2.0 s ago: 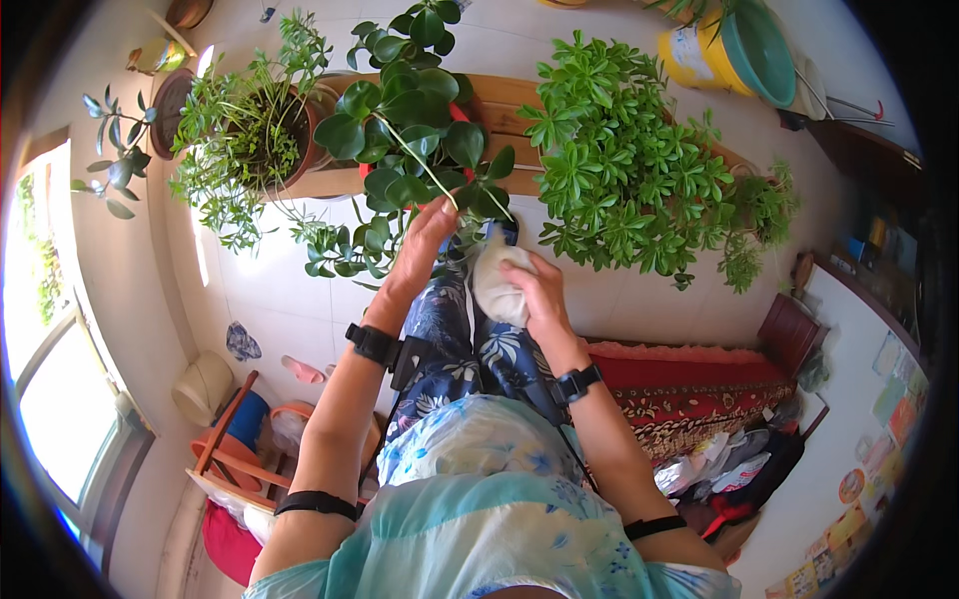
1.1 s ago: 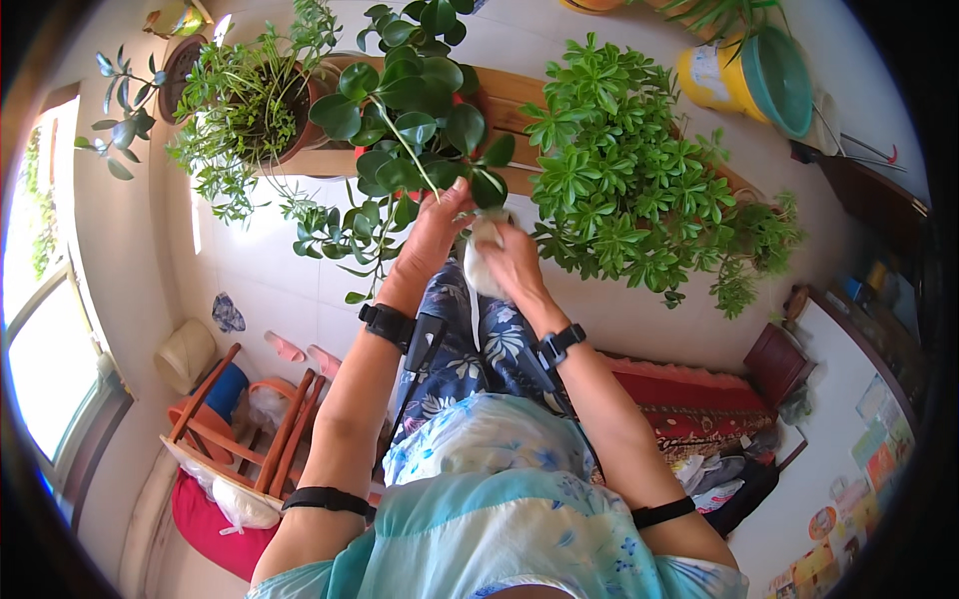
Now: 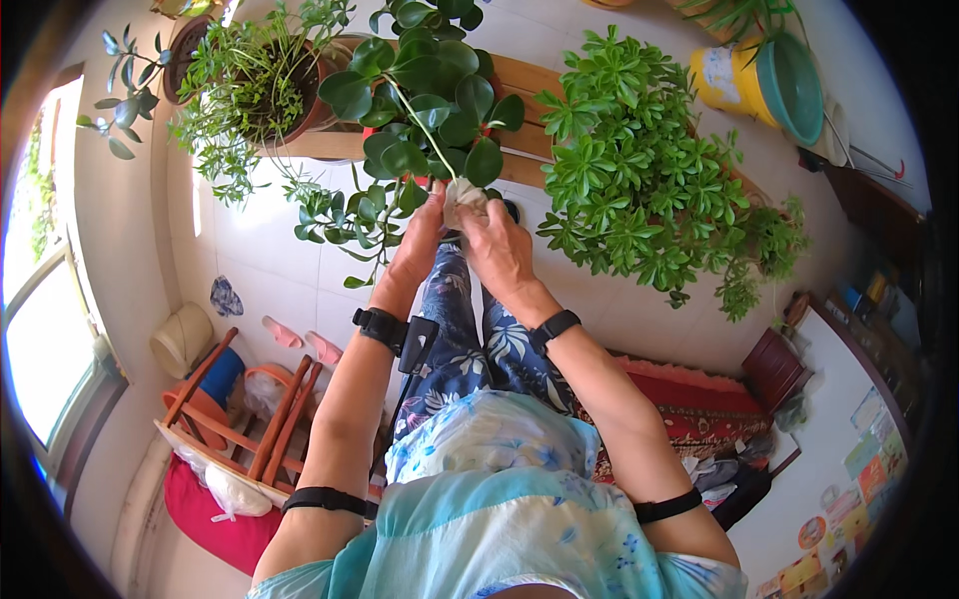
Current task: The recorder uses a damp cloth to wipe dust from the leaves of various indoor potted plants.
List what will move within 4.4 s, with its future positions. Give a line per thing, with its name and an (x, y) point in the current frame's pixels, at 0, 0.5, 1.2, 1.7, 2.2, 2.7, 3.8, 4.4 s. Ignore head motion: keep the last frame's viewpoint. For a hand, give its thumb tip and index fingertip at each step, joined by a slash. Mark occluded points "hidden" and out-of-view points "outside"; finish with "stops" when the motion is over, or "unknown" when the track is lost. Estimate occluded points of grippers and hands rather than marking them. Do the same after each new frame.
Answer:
white cloth: (463, 204) (474, 232) (467, 212) (398, 305) (414, 241) (388, 240) (372, 166) (360, 201)
left hand: (430, 184)/(461, 186) (425, 187)/(438, 175) (402, 179)/(430, 172) (339, 184)/(350, 173) (377, 165)/(401, 170) (356, 154)/(405, 167) (313, 108)/(350, 101) (323, 101)/(372, 104)
right hand: (479, 232)/(466, 211) (477, 260)/(477, 227) (475, 231)/(476, 209) (393, 302)/(393, 267) (407, 222)/(419, 209) (388, 234)/(391, 210) (372, 160)/(386, 131) (358, 186)/(373, 158)

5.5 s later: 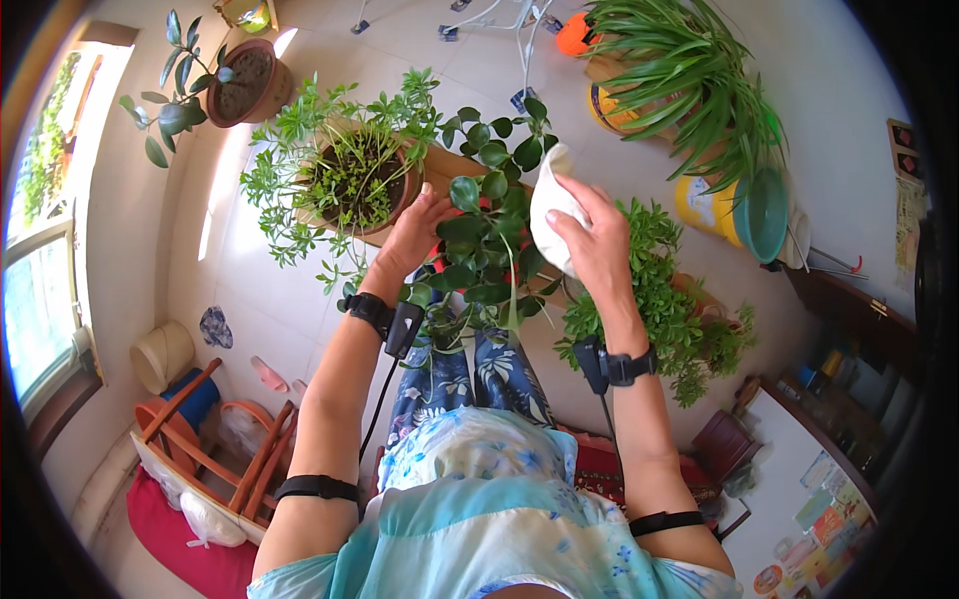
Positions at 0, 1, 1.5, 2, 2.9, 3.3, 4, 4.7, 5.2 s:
white cloth: (553, 214) (556, 233) (538, 205) (526, 210) (506, 236) (537, 234) (489, 262) (544, 225) (483, 238)
left hand: (427, 183)/(445, 194) (429, 259)/(435, 264) (501, 192)/(495, 198) (471, 193)/(483, 212) (506, 205)/(508, 216) (467, 185)/(472, 181) (478, 255)/(483, 246) (502, 218)/(487, 183) (451, 287)/(478, 248)
right hand: (550, 214)/(551, 182) (561, 230)/(561, 204) (543, 230)/(539, 206) (534, 235)/(526, 212) (514, 262)/(508, 238) (542, 251)/(545, 229) (491, 260)/(490, 243) (552, 224)/(555, 203) (496, 244)/(478, 229)

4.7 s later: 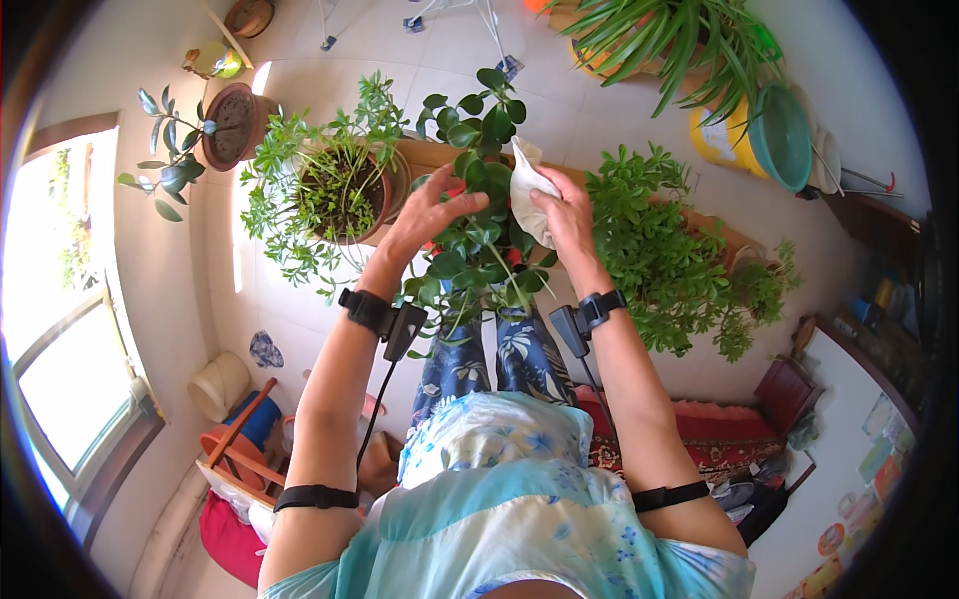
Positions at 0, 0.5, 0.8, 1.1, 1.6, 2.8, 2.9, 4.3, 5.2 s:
white cloth: (529, 195) (473, 220) (499, 254) (530, 240) (489, 247) (543, 231) (542, 238) (528, 267) (537, 330)
round-leaved plant in a red pot: (478, 225) (478, 225) (478, 225) (478, 225) (478, 225) (478, 225) (478, 225) (481, 206) (483, 206)
left hand: (473, 199)/(458, 167) (443, 277)/(462, 233) (439, 277)/(461, 238) (434, 276)/(457, 238) (426, 265)/(443, 231) (388, 194)/(409, 190) (384, 201)/(404, 197) (429, 222)/(435, 217) (411, 235)/(417, 226)
right hand: (536, 193)/(537, 169) (487, 224)/(467, 213) (508, 261)/(483, 246) (540, 241)/(520, 221) (493, 240)/(467, 230) (543, 210)/(549, 218) (546, 214)/(552, 226) (522, 247)/(526, 227) (552, 311)/(543, 313)

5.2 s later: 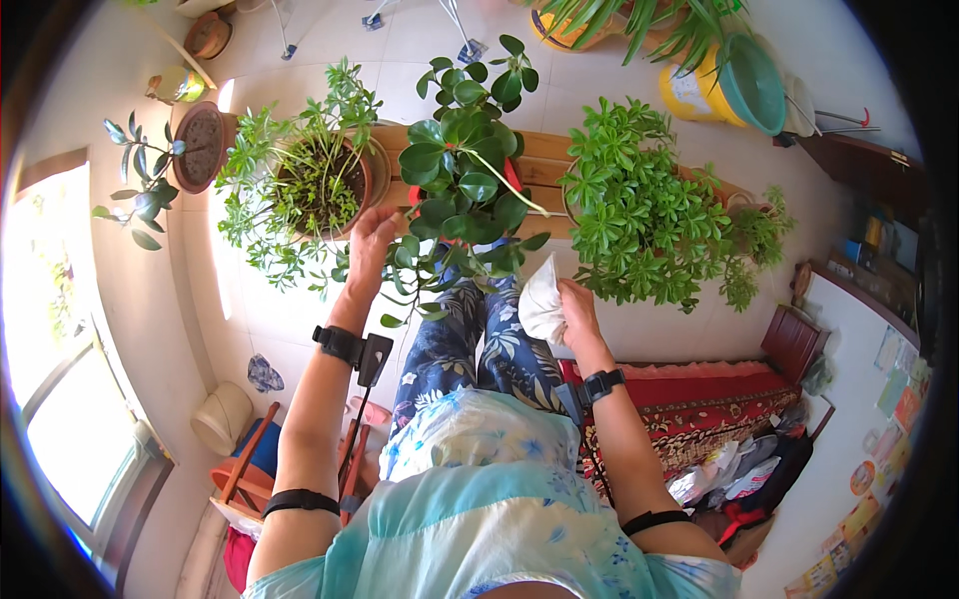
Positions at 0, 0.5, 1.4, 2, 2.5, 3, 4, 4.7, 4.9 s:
white cloth: (541, 302) (558, 304) (530, 319) (509, 284) (512, 292) (514, 299) (521, 273) (503, 260) (486, 243)
left hand: (395, 218)/(400, 210) (489, 317)/(490, 300) (388, 243)/(386, 241) (401, 212)/(405, 210) (394, 216)/(400, 215) (388, 228)/(388, 223) (504, 229)/(509, 222) (465, 244)/(477, 232) (462, 234)/(478, 220)
right hand: (554, 280)/(544, 284) (572, 272)/(563, 274) (526, 292)/(521, 286) (495, 251)/(495, 230) (503, 239)/(502, 227) (519, 274)/(516, 274) (527, 253)/(518, 246) (494, 249)/(500, 229) (475, 231)/(487, 209)

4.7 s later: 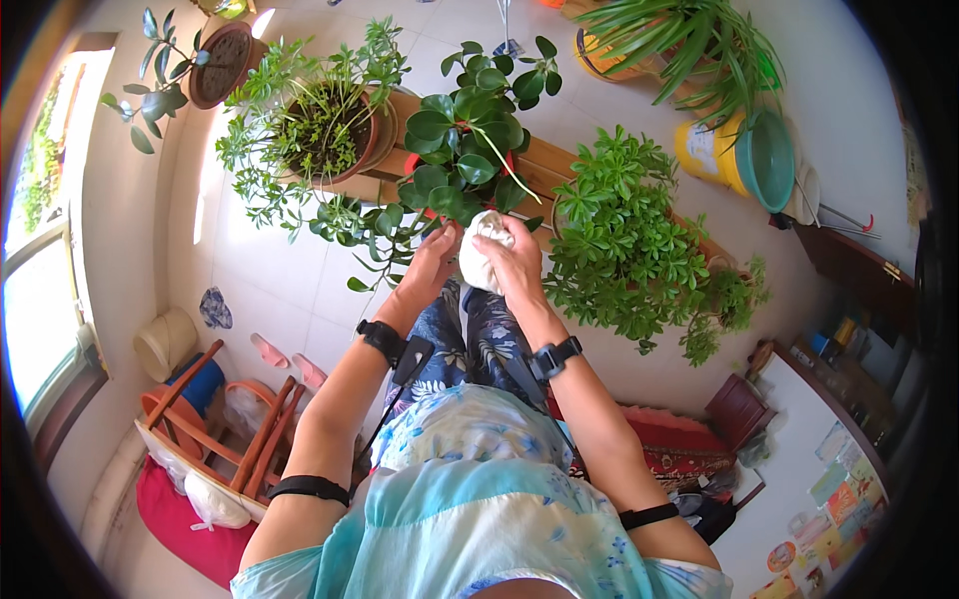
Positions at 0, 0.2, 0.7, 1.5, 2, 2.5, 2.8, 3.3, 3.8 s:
white cloth: (481, 250) (469, 229) (500, 289) (501, 264) (512, 264) (496, 280) (513, 236) (524, 273) (513, 282)
left hand: (449, 226)/(463, 218) (448, 215)/(467, 207) (437, 240)/(448, 230) (462, 245)/(474, 248) (506, 292)/(506, 257) (506, 291)/(496, 237) (502, 266)/(495, 225) (504, 261)/(496, 234) (490, 284)/(471, 237)
right hand: (476, 237)/(486, 220) (462, 215)/(479, 198) (496, 282)/(501, 260) (498, 252)/(506, 243) (520, 250)/(518, 228) (509, 276)/(498, 252) (519, 236)/(524, 216) (547, 272)/(537, 239) (555, 293)/(549, 283)

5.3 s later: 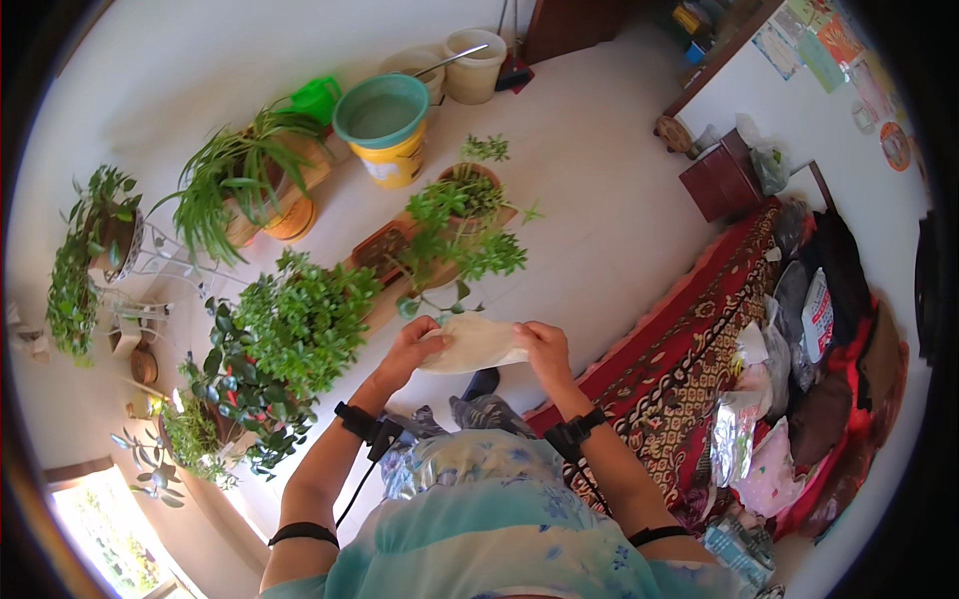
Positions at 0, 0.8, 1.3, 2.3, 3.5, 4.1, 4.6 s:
white cloth: (477, 343) (631, 187) (605, 106) (416, 90) (393, 140) (389, 126) (397, 146)
left hand: (448, 338)/(441, 338) (603, 167)/(604, 171) (581, 109)/(578, 110) (396, 105)/(406, 112) (383, 152)/(392, 146) (384, 131)/(385, 130) (393, 145)/(402, 162)
right hand: (517, 327)/(516, 335) (668, 182)/(664, 190) (628, 87)/(625, 96) (416, 66)/(426, 71) (397, 136)/(405, 141) (388, 121)/(397, 121) (404, 140)/(399, 139)

